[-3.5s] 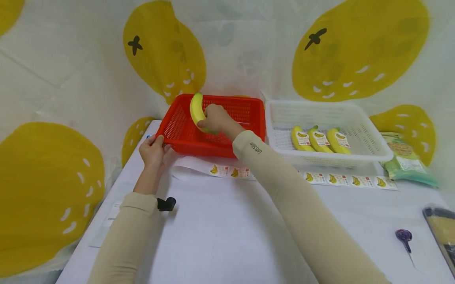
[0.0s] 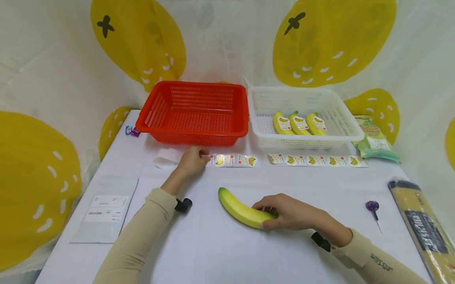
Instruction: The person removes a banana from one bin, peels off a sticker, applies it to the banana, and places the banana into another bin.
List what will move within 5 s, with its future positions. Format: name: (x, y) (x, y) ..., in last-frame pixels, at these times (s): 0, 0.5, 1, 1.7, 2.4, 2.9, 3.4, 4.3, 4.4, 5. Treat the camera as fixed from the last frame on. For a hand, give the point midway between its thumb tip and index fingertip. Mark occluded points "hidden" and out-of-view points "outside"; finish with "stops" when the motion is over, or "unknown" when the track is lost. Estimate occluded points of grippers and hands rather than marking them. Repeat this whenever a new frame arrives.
white strip of banana stickers: (208, 159) (208, 162) (206, 164) (212, 173) (214, 173) (216, 173) (211, 167) (209, 162) (208, 162) (197, 164)
white banana-print sticker: (224, 160) (225, 163) (228, 162) (239, 169) (238, 181) (240, 180) (245, 168) (265, 179) (264, 179) (259, 183)
left hand: (213, 157) (212, 157) (215, 159) (225, 165) (231, 166) (234, 164) (224, 161) (218, 155) (218, 155) (246, 161)
right hand: (262, 221) (261, 222) (256, 174) (237, 168) (236, 172) (239, 172) (257, 165) (276, 173) (276, 174) (269, 175)

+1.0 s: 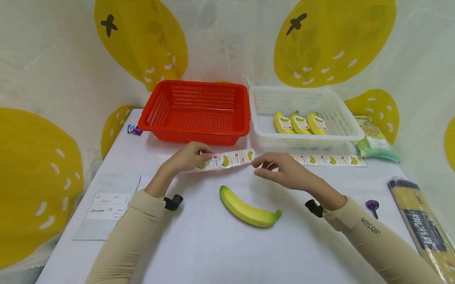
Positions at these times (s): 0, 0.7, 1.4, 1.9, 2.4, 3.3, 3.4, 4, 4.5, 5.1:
white strip of banana stickers: (210, 162) (216, 170) (218, 171) (219, 170) (214, 165) (211, 160) (210, 160) (200, 162) stops
white banana-print sticker: (230, 160) (242, 167) (240, 179) (242, 178) (247, 166) (266, 177) (266, 177) (261, 181) (258, 185) (250, 181)
left hand: (217, 157) (227, 164) (232, 164) (236, 163) (226, 159) (219, 154) (219, 154) (248, 160) (260, 178) (246, 176)
right hand: (258, 173) (239, 167) (238, 170) (241, 170) (259, 163) (277, 172) (277, 172) (271, 173) (266, 175) (262, 195)

